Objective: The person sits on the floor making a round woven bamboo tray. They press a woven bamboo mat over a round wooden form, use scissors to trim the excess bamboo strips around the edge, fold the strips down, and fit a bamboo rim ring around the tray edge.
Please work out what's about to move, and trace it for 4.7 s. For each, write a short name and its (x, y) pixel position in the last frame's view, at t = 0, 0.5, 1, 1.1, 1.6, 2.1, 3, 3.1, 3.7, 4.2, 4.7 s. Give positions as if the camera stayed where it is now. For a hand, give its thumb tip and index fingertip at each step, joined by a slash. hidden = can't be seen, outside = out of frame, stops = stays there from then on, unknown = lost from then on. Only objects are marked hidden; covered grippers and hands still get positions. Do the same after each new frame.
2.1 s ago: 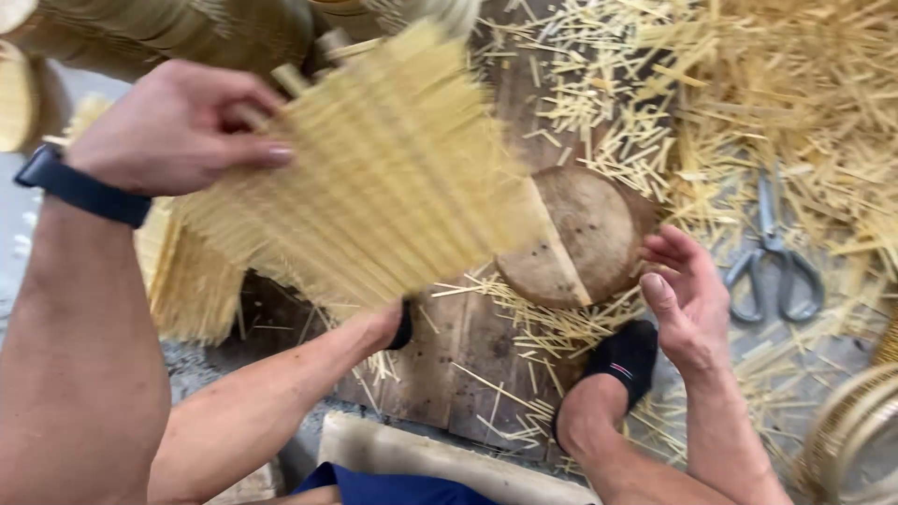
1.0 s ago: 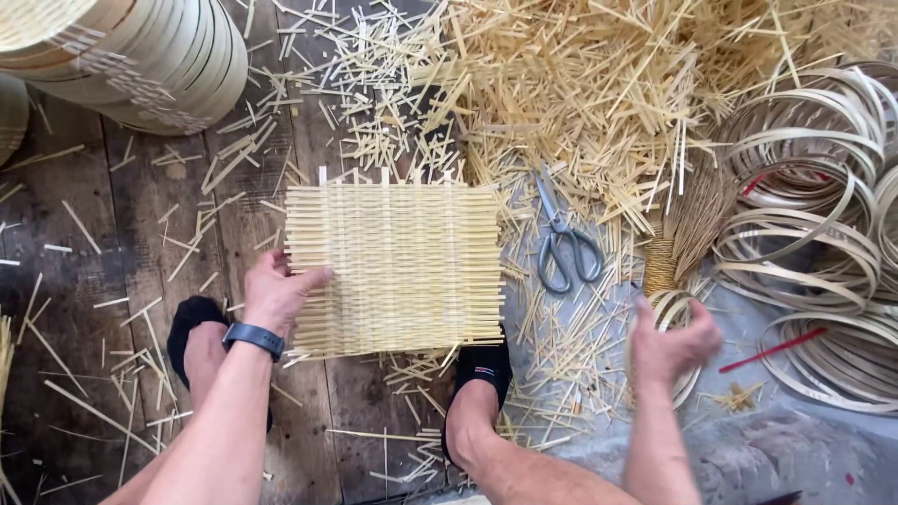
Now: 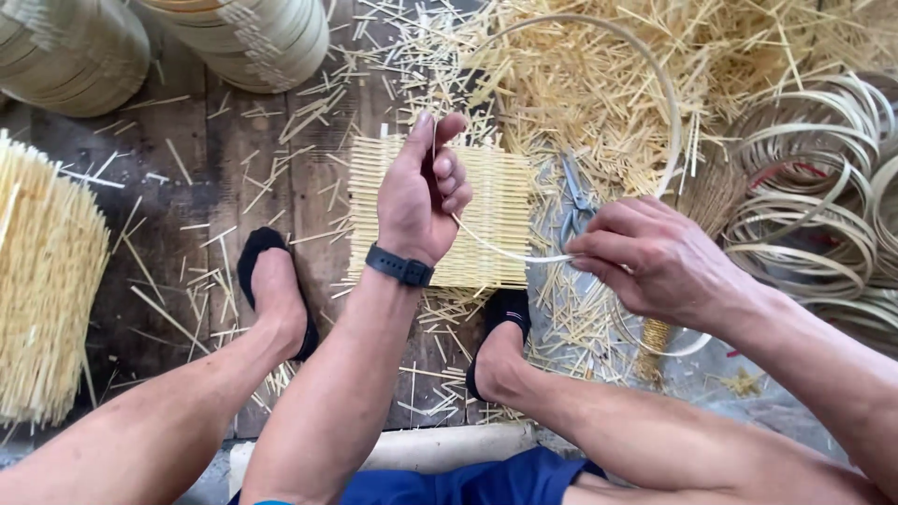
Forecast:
woven bamboo mat (first tray): (456, 213) (456, 213) (456, 213) (456, 213) (456, 213) (456, 213) (456, 213) (456, 213) (413, 214) (415, 203) (427, 222)
bamboo rim ring: (561, 137) (432, 178) (422, 229) (422, 234) (419, 211) (420, 215) (430, 228) (427, 225) (412, 219) (409, 198) (425, 213)
left hand: (419, 118)/(460, 126) (362, 125)/(362, 124) (392, 170)/(394, 191) (402, 170)/(396, 194) (362, 199)/(360, 192) (349, 209)/(348, 204) (363, 219)/(360, 215) (361, 221)/(358, 215) (405, 181)/(402, 170) (409, 166)/(412, 165) (407, 159)/(404, 177)
right hand: (571, 276)/(569, 246) (569, 113)/(549, 151) (508, 162)/(512, 199) (505, 167)/(516, 203) (498, 199)/(500, 188) (484, 214)/(488, 202) (493, 216)/(501, 210) (493, 216)/(499, 209) (390, 303)/(384, 250) (431, 179)/(425, 163) (478, 155)/(468, 161)

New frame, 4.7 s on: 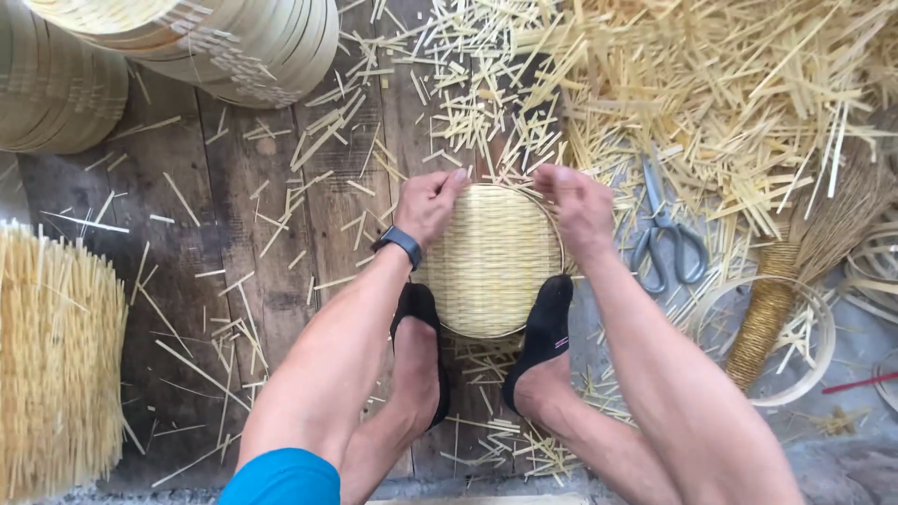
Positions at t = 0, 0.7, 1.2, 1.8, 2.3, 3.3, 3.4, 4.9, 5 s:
woven bamboo mat (first tray): (491, 258) (517, 261) (560, 238) (515, 237) (507, 245) (477, 247) stops
gray metal scissors: (662, 229) (663, 228) (632, 240) (594, 247) (571, 227) (583, 223) (582, 223) (575, 227) (571, 224)
bamboo rim ring: (491, 260) (484, 244) (494, 246) (486, 244) (488, 248) (476, 249) stops
left hand: (468, 167)/(462, 184) (475, 312)/(497, 285) (512, 289)/(520, 225) (515, 275)/(473, 206) (497, 272)/(486, 203) (479, 281)/(520, 242) (481, 284)/(523, 245) (497, 280)/(463, 206) (497, 281)/(467, 208)
right hand: (558, 168)/(543, 171) (650, 267)/(667, 251) (626, 284)/(646, 261) (582, 269)/(621, 249) (582, 240)/(609, 237) (603, 231)/(620, 230) (586, 231)/(614, 228) (597, 234)/(609, 230) (587, 233)/(607, 228)

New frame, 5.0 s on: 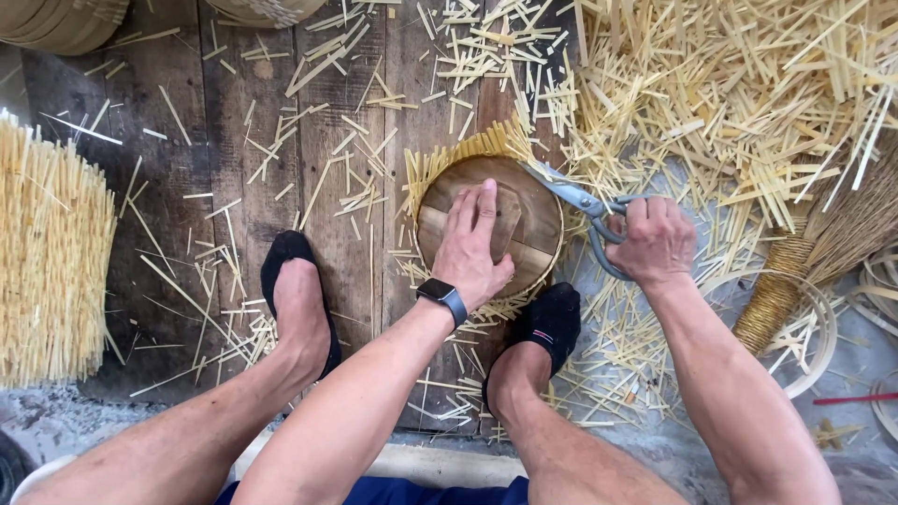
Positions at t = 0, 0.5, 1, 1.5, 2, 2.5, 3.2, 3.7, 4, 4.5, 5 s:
woven bamboo mat (first tray): (488, 224) (487, 226) (487, 231) (483, 226) (486, 238) (482, 246) (517, 270) (492, 252) (493, 248) (498, 228) (502, 225)
round wooden form: (490, 229) (487, 229) (487, 234) (483, 227) (485, 239) (483, 246) (514, 272) (490, 257) (492, 248) (495, 228) (499, 226)
gray metal scissors: (598, 210) (590, 202) (582, 201) (590, 203) (608, 225) (597, 218) (723, 206) stops
bamboo rim ring: (490, 229) (487, 229) (487, 234) (483, 227) (486, 239) (482, 246) (518, 268) (492, 250) (492, 248) (498, 228) (502, 225)
left hand: (508, 259)/(488, 177) (486, 259)/(510, 183) (478, 260)/(535, 211) (517, 273)/(516, 220) (494, 294)/(522, 247) (473, 307)/(513, 275) (550, 187)/(532, 190) (479, 181)/(468, 175) (429, 222)/(423, 217) (457, 269)/(463, 268) (442, 245)/(423, 229)
right hand: (614, 222)/(637, 220) (596, 220)/(630, 209) (602, 220)/(626, 210) (616, 218)/(635, 221) (629, 239)/(642, 234) (610, 247)/(632, 241) (584, 254)/(587, 242) (556, 258)/(562, 251) (556, 256)/(554, 254) (554, 262)/(549, 259) (558, 266)/(566, 270)

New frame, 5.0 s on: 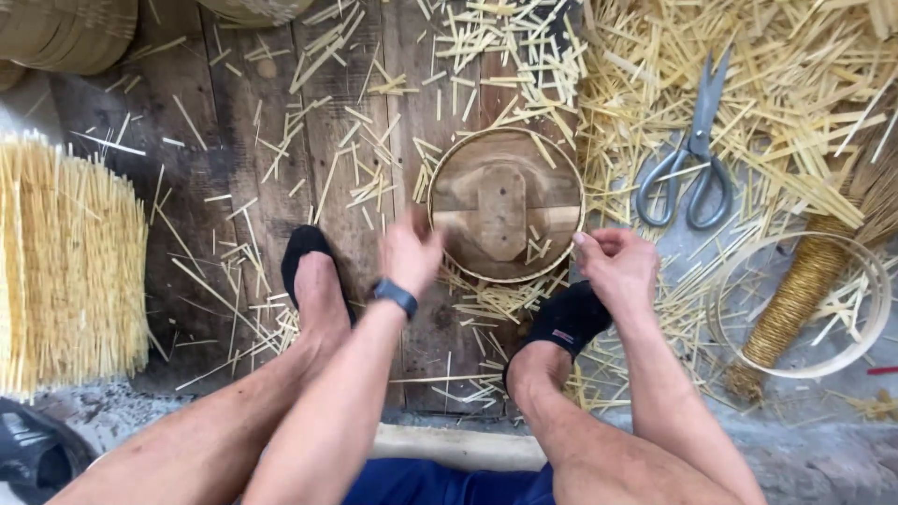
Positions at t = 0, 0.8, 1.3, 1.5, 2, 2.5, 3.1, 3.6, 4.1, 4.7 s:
woven bamboo mat (first tray): (507, 205) (511, 208) (510, 221) (493, 212) (479, 172) outside outside outside stops
round wooden form: (505, 206) (510, 210) (523, 219) (628, 206) (677, 204) (678, 207) (682, 205) (604, 192) (518, 159) (525, 158)
bamboo rim ring: (507, 205) (518, 220) (525, 236) (499, 222) (480, 184) outside outside outside stops
left hand: (450, 231)/(430, 217) (453, 205)/(434, 197) (446, 212)/(453, 192) (421, 203)/(435, 194) (416, 245)/(428, 204) (280, 40)/(321, 24) outside (452, 167)/(430, 143) (108, 206)/outside (130, 263)/(89, 231)
right hand: (568, 241)/(577, 245) (540, 235)/(587, 221) (521, 232)/(580, 180) (672, 225)/(648, 181) (653, 213)/(738, 188) (652, 216)/(741, 194) (662, 218)/(751, 197) (672, 202)/(644, 185) (576, 210)/(570, 214) (583, 206)/(572, 210)

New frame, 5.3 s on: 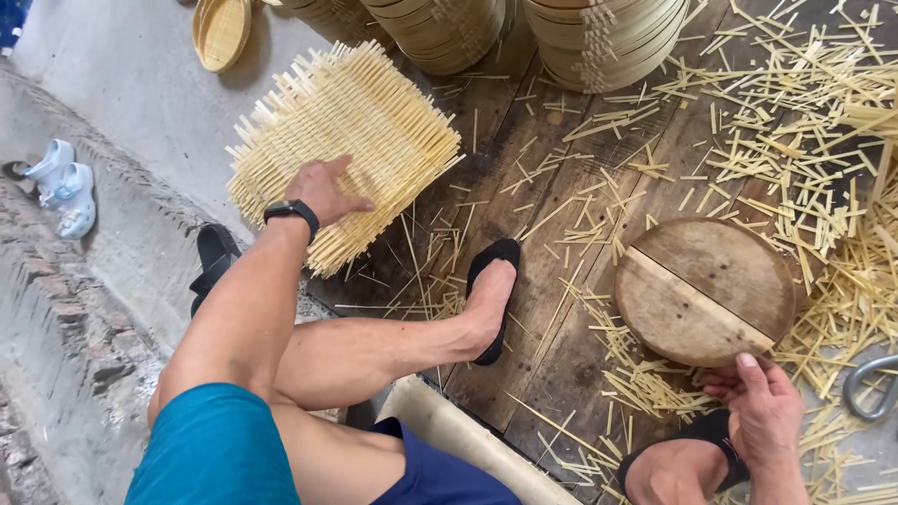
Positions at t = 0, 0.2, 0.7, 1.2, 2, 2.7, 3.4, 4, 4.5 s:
woven bamboo mat (second tray): (351, 147) (345, 150) (507, 225) (696, 311) (725, 322) stops
bamboo rim ring: outside outside outside outside outside outside outside (836, 369) (830, 283)
left hand: (379, 208)/(347, 162) (379, 221)/(352, 172) (169, 55)/(163, 19) (617, 360)/(650, 324) (592, 249)/(563, 201) outside (879, 295)/(807, 411) (696, 204)/(689, 241) (668, 199)/(705, 196)
right hand: (746, 361)/(733, 361) (744, 356)/(733, 356) (766, 357)/(755, 357) (734, 358)/(747, 348) outside outside (834, 426)/(819, 400) outside outside

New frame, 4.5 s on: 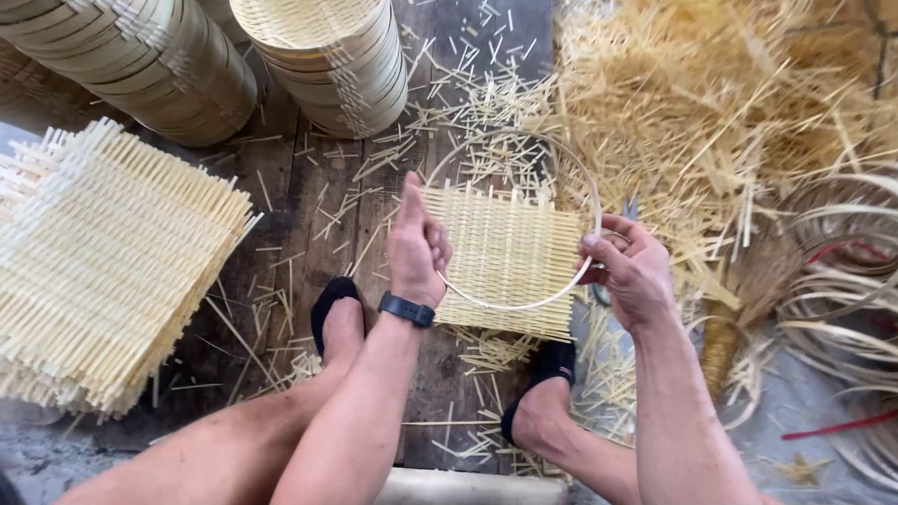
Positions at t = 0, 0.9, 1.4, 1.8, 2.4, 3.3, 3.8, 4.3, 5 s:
woven bamboo mat (second tray): (502, 262) (502, 262) (502, 262) (502, 262) (474, 268) (494, 275) (503, 232) (491, 273) (494, 278)
gray metal scissors: (617, 252) (617, 252) (617, 252) (617, 252) (617, 252) (617, 252) (617, 252) (602, 287) (540, 296)
bamboo rim ring: (508, 219) (490, 272) (487, 273) (482, 269) (467, 276) (495, 272) (507, 230) (496, 273) (495, 276)
left hand: (410, 195)/(435, 183) (427, 270)/(420, 263) (429, 273)/(423, 265) (424, 263)/(421, 253) (473, 222)/(474, 219) (462, 214)/(453, 232) (492, 232)/(473, 216) (502, 297)/(447, 246) (485, 311)/(485, 258)
right hand: (593, 236)/(592, 226) (546, 272)/(553, 269) (546, 273)/(555, 268) (537, 277)/(549, 263) (451, 322)/(449, 279) (512, 209)/(516, 237) (650, 259)/(660, 273) (590, 318)/(619, 304) (547, 317)/(573, 304)

